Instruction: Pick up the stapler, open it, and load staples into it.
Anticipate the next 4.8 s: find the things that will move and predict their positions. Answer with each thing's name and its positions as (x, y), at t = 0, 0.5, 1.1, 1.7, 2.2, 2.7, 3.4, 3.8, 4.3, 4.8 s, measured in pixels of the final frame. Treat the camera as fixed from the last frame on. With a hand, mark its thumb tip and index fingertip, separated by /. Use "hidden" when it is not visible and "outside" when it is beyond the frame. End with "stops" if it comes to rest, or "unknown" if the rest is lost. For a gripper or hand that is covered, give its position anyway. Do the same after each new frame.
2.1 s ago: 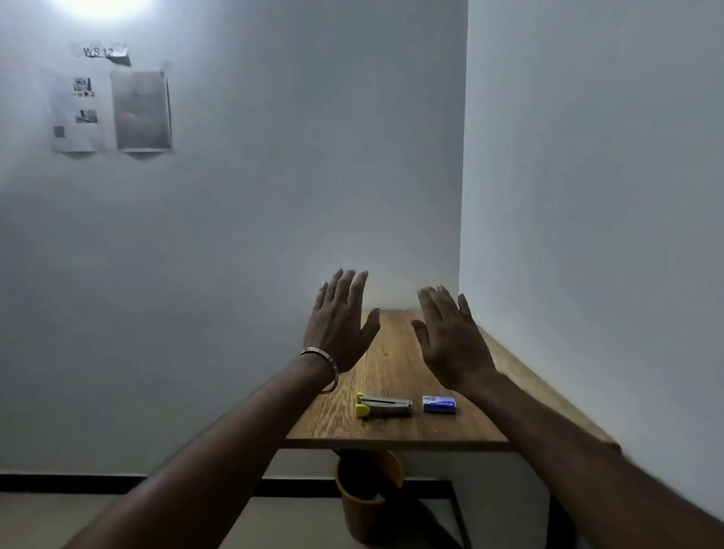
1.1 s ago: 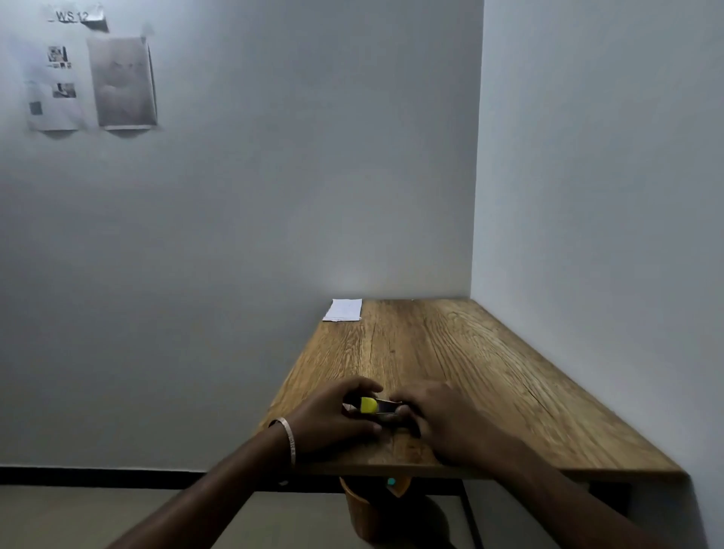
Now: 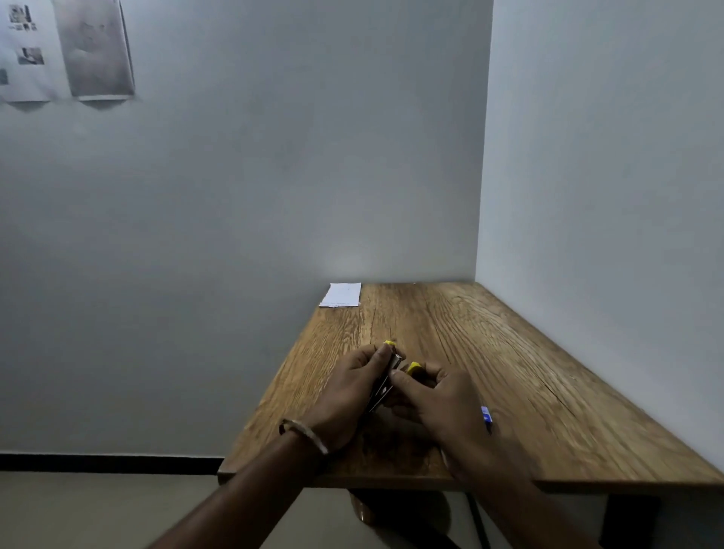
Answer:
metal stapler with yellow tips: (391, 376) (369, 383) (376, 387) (372, 388) (378, 391) (404, 389) (422, 386) (428, 386) stops
left hand: (389, 345)/(407, 362) (330, 335)/(353, 343) (342, 357)/(351, 353) (337, 376)/(336, 375) (347, 392)/(344, 382) (397, 383)/(402, 367) (414, 386)/(433, 372) (420, 384)/(442, 375) (415, 382)/(434, 375) (419, 384)/(424, 377)
right hand: (389, 373)/(391, 373) (390, 385)/(411, 360) (406, 389)/(400, 362) (416, 383)/(412, 378) (415, 392)/(406, 379) (431, 388)/(425, 373) (441, 392)/(434, 378) (443, 389)/(448, 352) (441, 388)/(443, 360) (444, 389)/(440, 364)

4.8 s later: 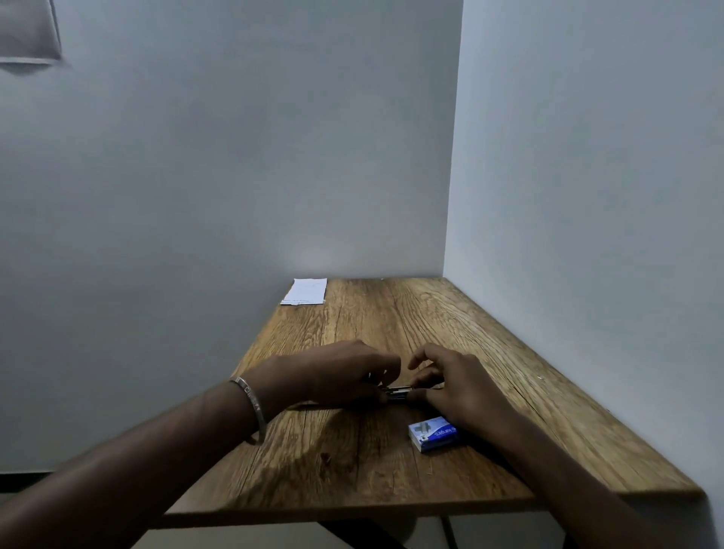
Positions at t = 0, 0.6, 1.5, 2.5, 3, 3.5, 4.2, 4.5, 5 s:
metal stapler with yellow tips: (395, 394) (369, 393) (369, 394) (362, 363) (371, 355) (370, 353) (356, 362) (355, 368) (358, 383)
left hand: (384, 392)/(389, 383) (354, 383)/(366, 350) (354, 395)/(360, 365) (350, 372)/(351, 357) (343, 356)/(352, 354) (351, 361)/(351, 354) (341, 369)/(343, 367) (340, 375)/(341, 372) (344, 387)/(345, 381)
right hand: (411, 395)/(407, 368) (405, 397)/(398, 382) (392, 400)/(371, 386) (408, 352)/(401, 366) (405, 348)/(365, 345) (408, 347)/(371, 347) (445, 360)/(432, 354) (462, 370)/(450, 358) (444, 390)/(437, 374)

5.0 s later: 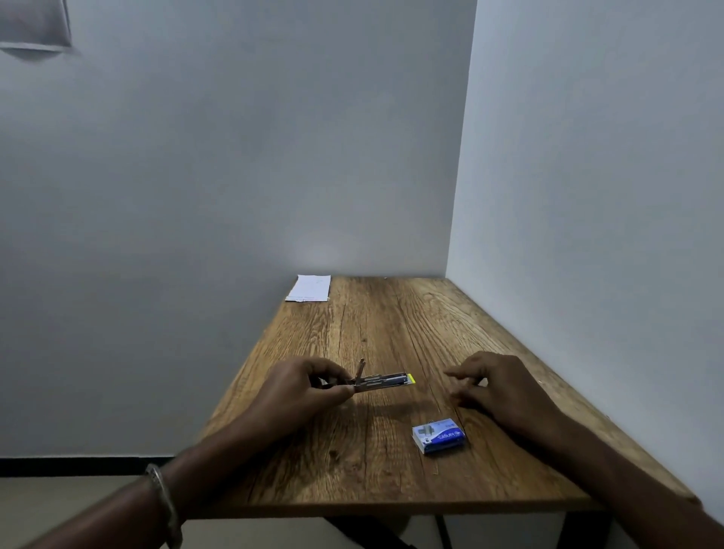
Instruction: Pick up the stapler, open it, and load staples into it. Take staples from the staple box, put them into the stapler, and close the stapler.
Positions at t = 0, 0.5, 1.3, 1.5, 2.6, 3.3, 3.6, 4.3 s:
metal stapler with yellow tips: (365, 383) (370, 397) (351, 400) stops
blue staple box: (438, 436) (438, 436) (434, 438) (433, 437) (424, 440) stops
left hand: (352, 387)/(353, 381) (356, 399)/(359, 391) (404, 414)/(407, 423) (408, 414)/(401, 411) (420, 452)/(427, 420) (416, 449)/(421, 417) stops
right hand: (449, 393)/(442, 376) (399, 401)/(391, 388) (443, 444)/(429, 409) (442, 447)/(430, 415) (440, 461)/(428, 412) (450, 437)/(439, 427) stops

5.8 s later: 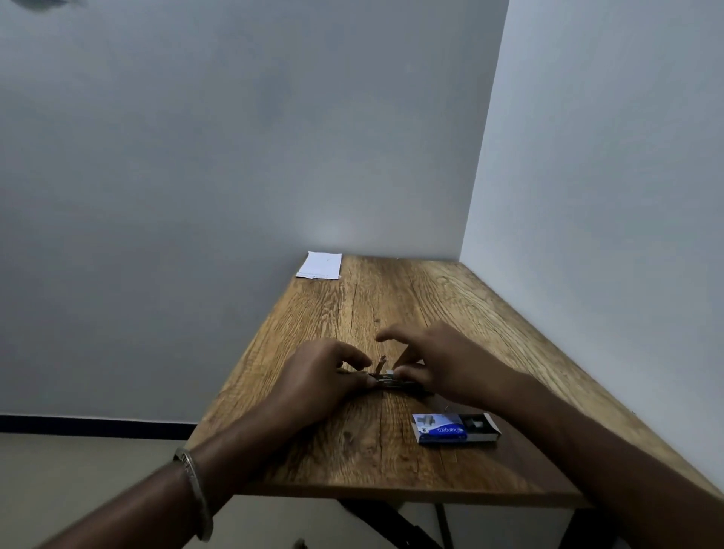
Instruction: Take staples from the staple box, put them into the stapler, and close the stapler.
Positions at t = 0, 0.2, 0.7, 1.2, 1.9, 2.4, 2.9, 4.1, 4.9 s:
metal stapler with yellow tips: (384, 381) (383, 382) (381, 381) (383, 381) (387, 381) (382, 380) (353, 376) (408, 318) (463, 325)
left hand: (373, 379)/(371, 355) (372, 380)/(371, 363) (371, 381)/(372, 367) (370, 378)/(372, 368) (371, 380)/(372, 370) (370, 381)/(369, 359) (323, 369)/(322, 366) (379, 279)/(401, 330) (353, 306)/(369, 354)
right hand: (395, 373)/(374, 334) (395, 375)/(369, 325) (396, 379)/(384, 353) (424, 383)/(403, 374) (383, 361)/(377, 354) (415, 386)/(405, 360) (421, 379)/(415, 371) (427, 306)/(404, 319) (469, 285)/(449, 299)

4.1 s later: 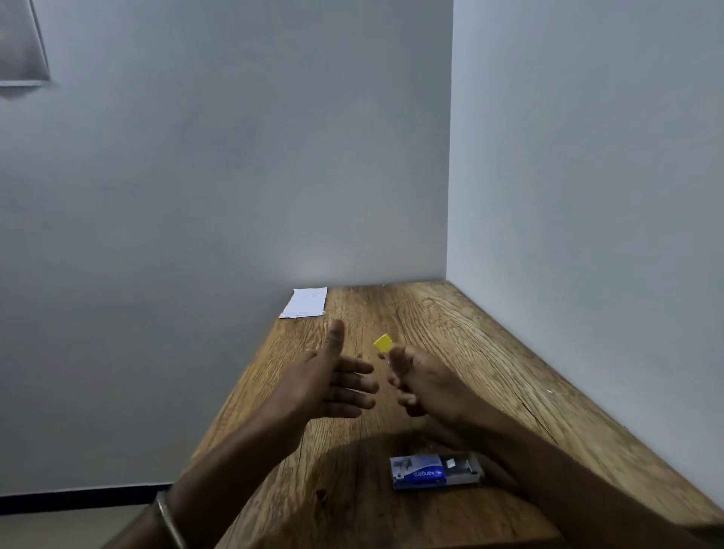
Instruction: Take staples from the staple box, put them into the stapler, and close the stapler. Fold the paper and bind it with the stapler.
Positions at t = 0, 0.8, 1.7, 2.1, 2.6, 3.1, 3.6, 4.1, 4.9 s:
metal stapler with yellow tips: (388, 350) (444, 350) (457, 408) (454, 411) (449, 415) (473, 419) stops
white paper slip: (304, 302) (304, 302) (304, 302) (304, 302) (304, 302) (304, 302) (302, 300) (301, 306) (300, 385)
left hand: (339, 322)/(372, 369) (321, 350)/(346, 396) (326, 355)/(346, 399) (326, 354)/(346, 398) (331, 360)/(346, 401) (281, 327)/(288, 329) (288, 319)/(289, 305) (298, 324)/(292, 336) (292, 417)/(293, 416)
right hand: (391, 343)/(376, 356) (436, 313)/(417, 330) (444, 429)/(442, 422) (442, 422)/(428, 389) (446, 401)/(436, 402) (342, 329)/(337, 315) (311, 320)/(314, 315) (306, 326)/(316, 332) (316, 439)/(331, 437)

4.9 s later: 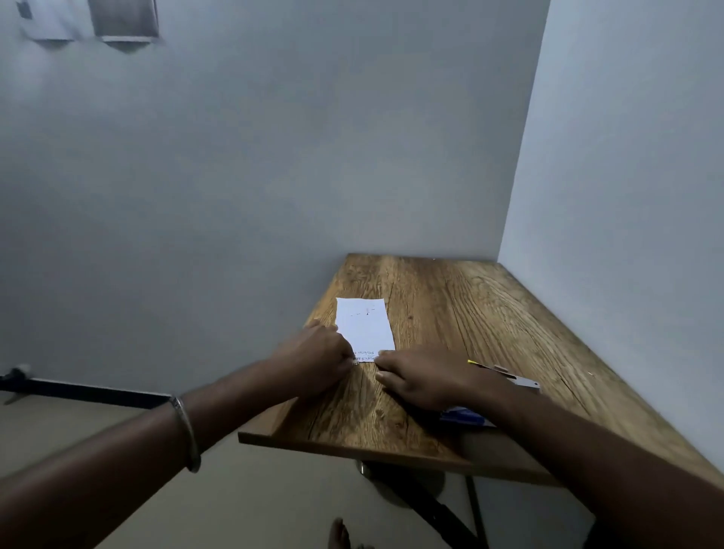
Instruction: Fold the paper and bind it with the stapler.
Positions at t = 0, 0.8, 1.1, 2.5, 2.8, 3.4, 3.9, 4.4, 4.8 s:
metal stapler with yellow tips: (509, 378) (509, 378) (509, 378) (509, 378) (509, 378) (509, 378) (509, 378) (509, 378) (486, 384)
white paper slip: (364, 329) (360, 324) (352, 324) (356, 325) (357, 325) (350, 321) (349, 322) (355, 328) (362, 328)
left hand: (355, 354)/(354, 355) (354, 347)/(353, 344) (349, 340)/(349, 343) (336, 353)/(358, 338) (328, 353)/(344, 343) (331, 331)/(318, 325) (352, 337)/(346, 355) (347, 348)/(348, 354) (355, 347)/(357, 353)
right hand: (376, 373)/(386, 376) (374, 356)/(370, 349) (373, 341)/(370, 339) (378, 354)/(365, 344) (385, 356)/(375, 345) (384, 344)/(389, 350) (390, 342)/(394, 350) (473, 316)/(470, 315) (468, 391)/(468, 367)

